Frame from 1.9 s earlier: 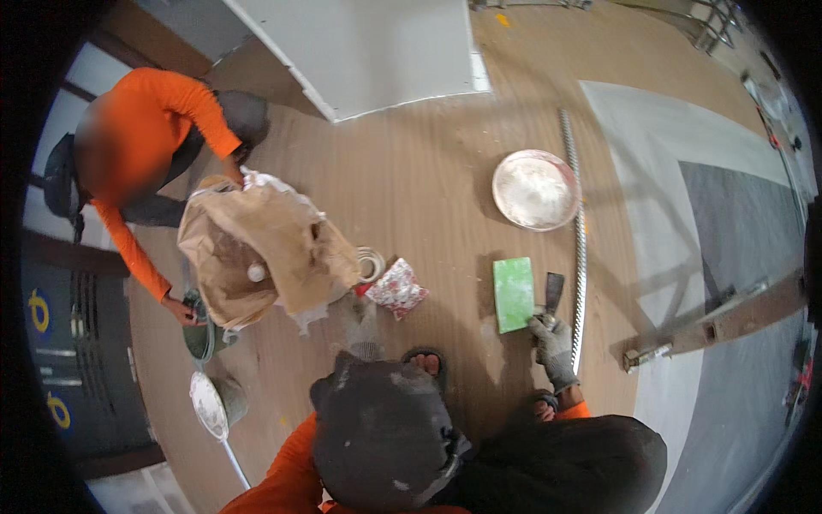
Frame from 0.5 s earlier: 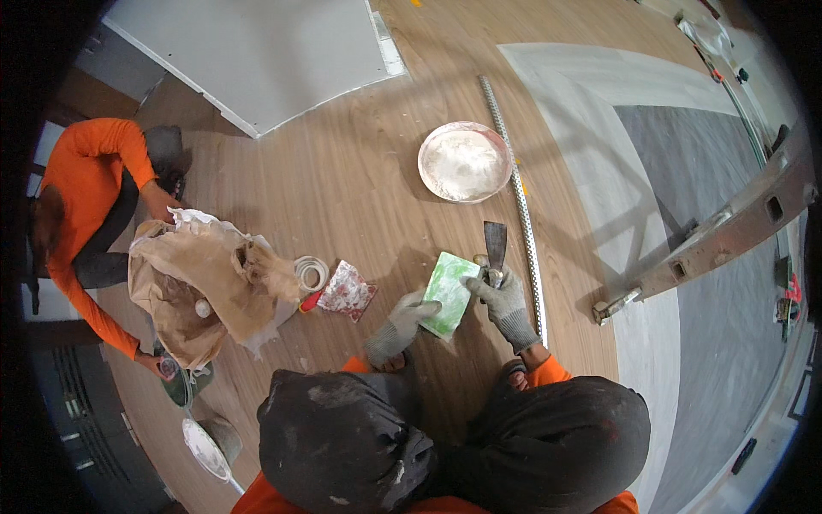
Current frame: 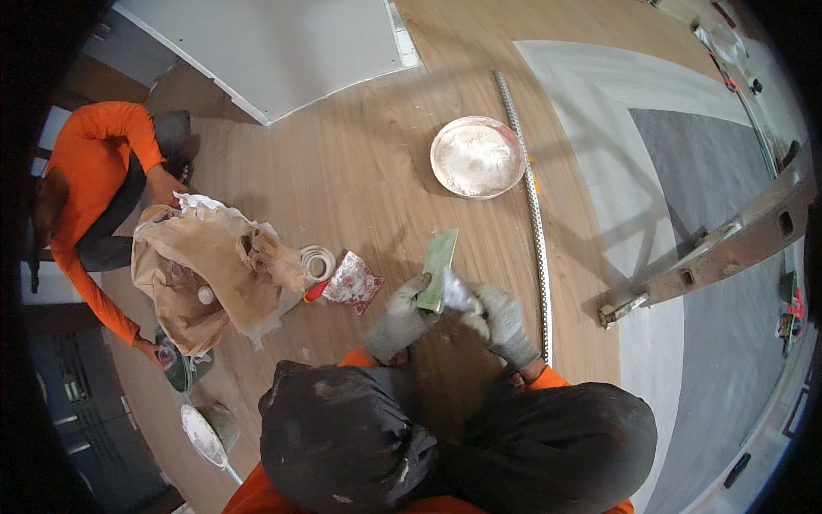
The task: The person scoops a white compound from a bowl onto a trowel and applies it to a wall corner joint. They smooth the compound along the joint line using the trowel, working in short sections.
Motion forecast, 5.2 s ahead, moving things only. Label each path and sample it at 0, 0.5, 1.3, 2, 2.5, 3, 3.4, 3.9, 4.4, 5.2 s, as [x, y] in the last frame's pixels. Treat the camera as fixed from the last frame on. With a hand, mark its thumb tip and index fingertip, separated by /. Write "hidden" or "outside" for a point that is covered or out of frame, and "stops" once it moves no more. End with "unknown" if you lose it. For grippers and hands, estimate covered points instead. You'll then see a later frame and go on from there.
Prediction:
green plastic spreader: [438, 271] [443, 283] [386, 293] [364, 287] [289, 337] stops
metal putty knife: [462, 298] [543, 240] [513, 282] [502, 254] [479, 249] [455, 245] [434, 241] [374, 257] [353, 297] [348, 293]
red plaster-crusted spreader: [352, 283] [352, 283] [352, 283] [352, 283] [387, 344] [356, 350] [338, 322] [319, 288] [282, 323] [310, 301]
left hand: [419, 279]/[436, 278] [426, 283]/[442, 289] [371, 300]/[365, 289] [369, 267]/[370, 257] [382, 330]/[384, 326] [360, 345]/[361, 334] [339, 337]/[342, 328] [316, 278]/[321, 271] [269, 277]/[277, 261] [315, 303]/[322, 293]
right hand: [467, 306]/[471, 283] [545, 252]/[534, 249] [500, 299]/[500, 291] [494, 276]/[493, 267] [520, 288]/[518, 284] [460, 265]/[464, 264] [436, 255]/[442, 268] [358, 269]/[364, 278] [329, 289]/[332, 277] [358, 312]/[358, 291]

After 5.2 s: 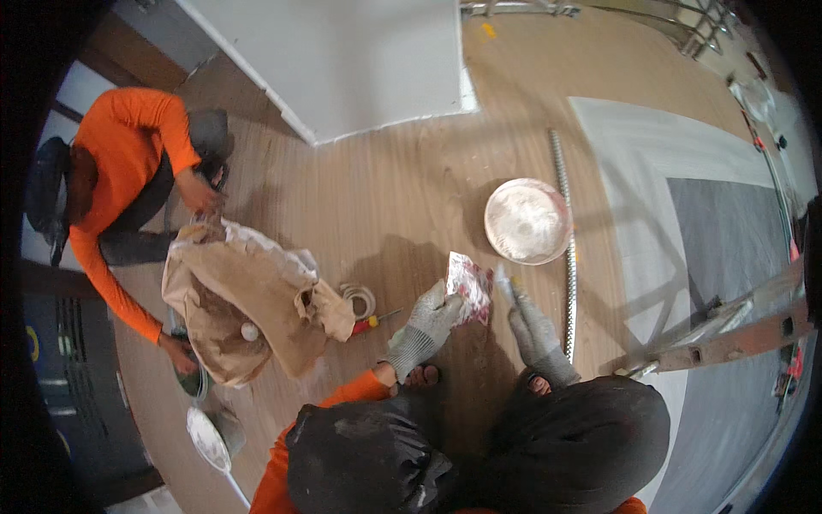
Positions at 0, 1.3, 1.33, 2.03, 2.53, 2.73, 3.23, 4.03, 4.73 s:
metal putty knife: [505, 285] [498, 325] stops
red plaster-crusted spreader: [469, 288] [447, 282] [456, 284] [500, 279] [492, 288] [498, 288] [512, 262] hidden hidden
left hand: [460, 294]/[467, 283] [424, 285]/[428, 273] [434, 287]/[437, 276] [454, 294]/[458, 274] [447, 327]/[459, 310] [454, 311]/[461, 288] [488, 309]/[494, 292] unknown
right hand: [515, 311]/[516, 283] [489, 297]/[481, 292] [493, 292]/[483, 289] [531, 294]/[521, 289] [520, 326]/[518, 306] [525, 312]/[522, 296] [518, 276]/[528, 298] unknown

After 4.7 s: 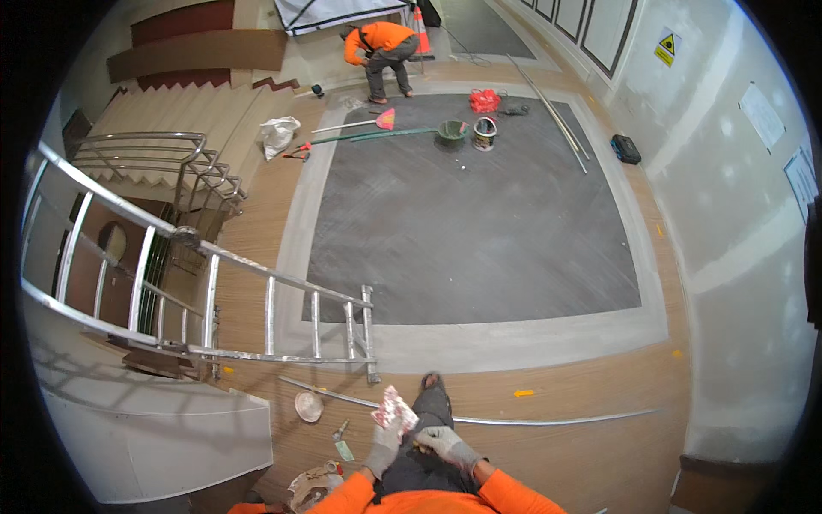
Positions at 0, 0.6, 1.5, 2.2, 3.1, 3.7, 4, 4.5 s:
red plaster-crusted spreader: [394, 411] [459, 252] [454, 141] [451, 120] [479, 137] [474, 125] [484, 141] [519, 167]
red utility knife: hidden hidden [454, 129] [454, 129] [454, 129] [472, 130] [476, 151] [502, 180]
left hand: [398, 420]/[402, 422] [460, 252]/[457, 262] [455, 139]/[457, 141] [451, 118]/[451, 122] [477, 134]/[480, 139] [470, 122]/[466, 123] [483, 137]/[476, 135] [520, 159]/[510, 162]
right hand: [420, 434]/[419, 444] [567, 364]/[565, 368] [554, 141]/[556, 146] [474, 125]/[476, 128] [445, 118]/[443, 119] [471, 107]/[465, 110] [487, 120]/[481, 122] [514, 143]/[510, 148]

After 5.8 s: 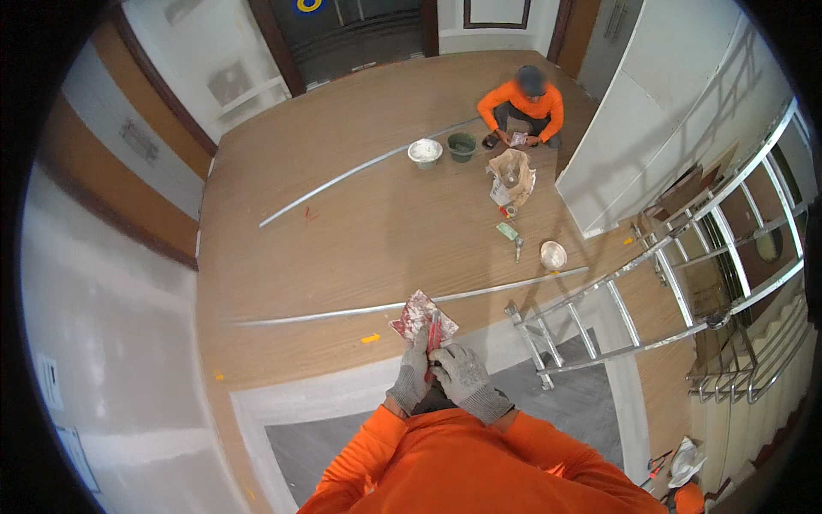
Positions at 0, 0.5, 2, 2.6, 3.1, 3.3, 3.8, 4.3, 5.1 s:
red plaster-crusted spreader: [423, 321] [425, 257] [420, 123] [427, 132] [420, 149] [417, 154] [411, 153] stops
red utility knife: [434, 339] [428, 286] [417, 165] [416, 174] [412, 179] [410, 184] [410, 171] [414, 163] [422, 172]
white plaster-coated bucket: [425, 153] [425, 153] [425, 153] [425, 153] [425, 153] [425, 153] [425, 153] [430, 150] [427, 175]
left hand: [420, 329]/[437, 330] [422, 258]/[436, 266] [417, 125]/[425, 130] [429, 133]/[435, 141] [422, 150]/[423, 158] [420, 155]/[420, 159] [416, 156]/[418, 161] stops
right hand: [438, 369]/[437, 359] [429, 283]/[430, 270] [426, 115]/[428, 113] [437, 131]/[440, 130] [426, 150]/[429, 155] [419, 161]/[422, 164] [424, 164]/[425, 168] [439, 156]/[443, 157] [437, 176]/[444, 180]

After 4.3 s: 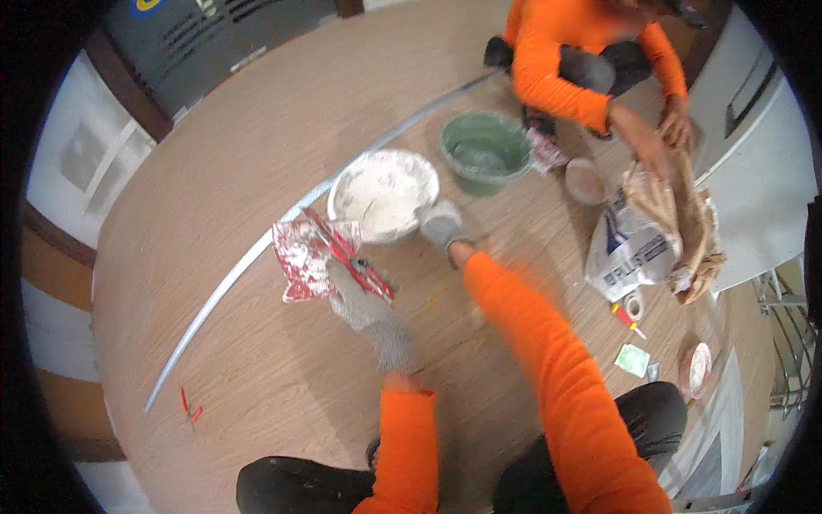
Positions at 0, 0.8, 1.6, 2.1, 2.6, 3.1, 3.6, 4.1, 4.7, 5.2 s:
red plaster-crusted spreader: [312, 260] [320, 265] [324, 262] [316, 244] [316, 233] [284, 263] [272, 272] [288, 275] [283, 283] [307, 294]
red utility knife: [347, 258] [356, 288] [362, 268] [411, 241] [392, 227] [395, 258] [338, 314] [335, 325] [348, 326] [364, 333]
white plaster-coated bucket: [383, 195] [413, 323] [341, 328] stops
left hand: [326, 263]/[356, 265] [330, 283]/[363, 291] [340, 276]/[372, 283] [322, 274]/[336, 266] [325, 304]/[331, 277] [284, 290]/[312, 278] [270, 295]/[303, 309] [294, 315]/[305, 297] [283, 307]/[291, 287] [313, 308]/[329, 302]
right hand: [415, 210]/[425, 208] [461, 326]/[485, 325] [361, 284]/[373, 263] [408, 237]/[401, 231] [353, 240]/[376, 241] [368, 289]/[392, 247] [359, 342]/[348, 294] [346, 344]/[358, 300] [353, 344]/[362, 302] [372, 344]/[390, 323]

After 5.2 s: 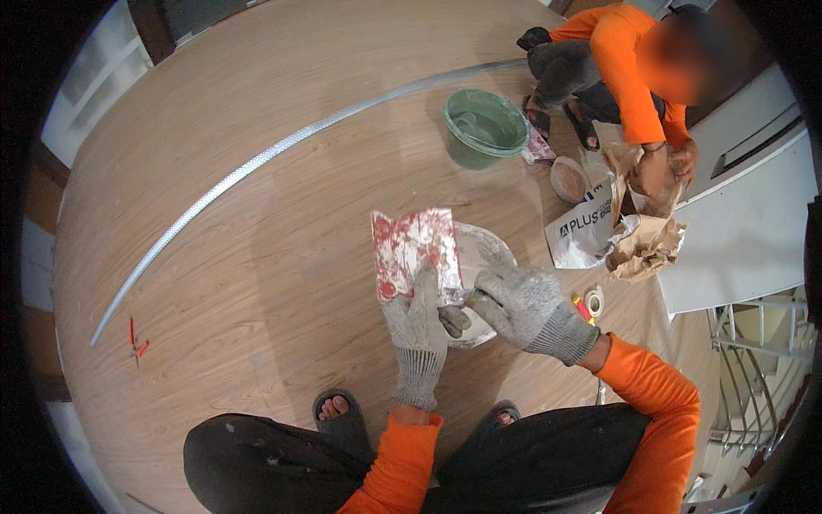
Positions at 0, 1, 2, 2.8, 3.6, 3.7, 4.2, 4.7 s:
red plaster-crusted spreader: [416, 256] [430, 281] [443, 286] [435, 275] [454, 275] [450, 275] [438, 277] [432, 283]
red utility knife: [465, 296] [470, 306] [479, 291] hidden [519, 273] [517, 271] hidden hidden
left hand: [427, 270]/[434, 266] [438, 287]/[436, 278] [448, 287]/[467, 300] [441, 283]/[448, 282] [462, 302]/[456, 275] [455, 296]/[450, 271] [453, 299]/[446, 275] [437, 297]/[433, 277]
right hand: [477, 306]/[485, 289] [478, 311]/[486, 306] [487, 297]/[494, 293] [497, 285]/[489, 286] [495, 251]/[491, 263] [498, 248]/[487, 251] [490, 259]/[481, 252] [478, 273]/[477, 268]

